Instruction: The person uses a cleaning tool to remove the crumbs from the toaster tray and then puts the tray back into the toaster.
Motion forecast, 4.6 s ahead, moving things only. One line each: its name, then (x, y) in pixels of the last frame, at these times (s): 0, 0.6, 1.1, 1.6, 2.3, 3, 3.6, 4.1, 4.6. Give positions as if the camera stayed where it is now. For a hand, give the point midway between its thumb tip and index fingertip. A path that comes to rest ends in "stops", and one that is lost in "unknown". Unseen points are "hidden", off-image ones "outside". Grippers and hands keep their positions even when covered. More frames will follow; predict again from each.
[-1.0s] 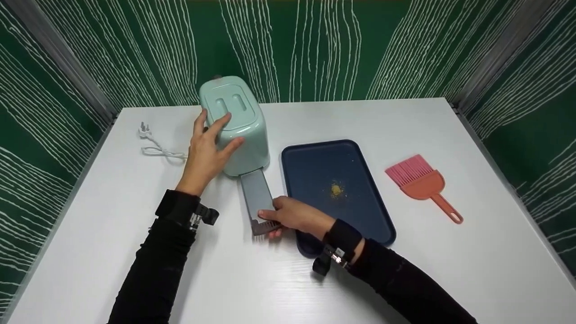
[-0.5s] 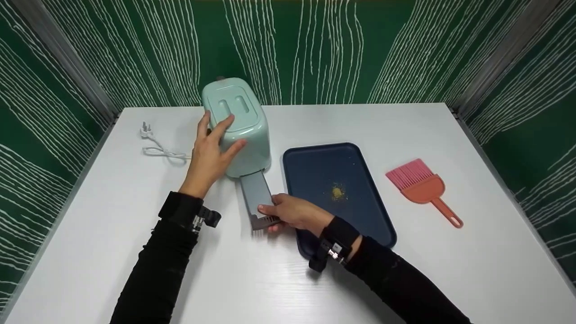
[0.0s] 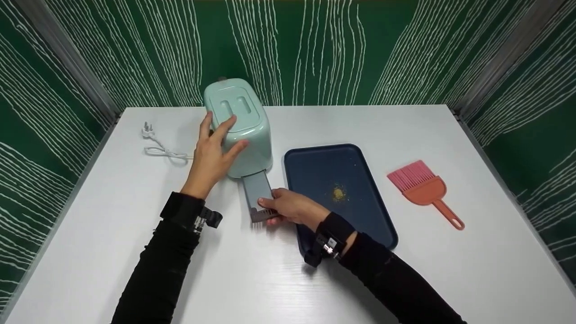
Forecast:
grey toaster crumb tray: (259, 195) (259, 192) (257, 188) (255, 184) (254, 182) (254, 180) stops
right hand: (270, 201) (274, 195) (272, 188) (272, 179) (271, 178) (269, 186) (269, 180) stops

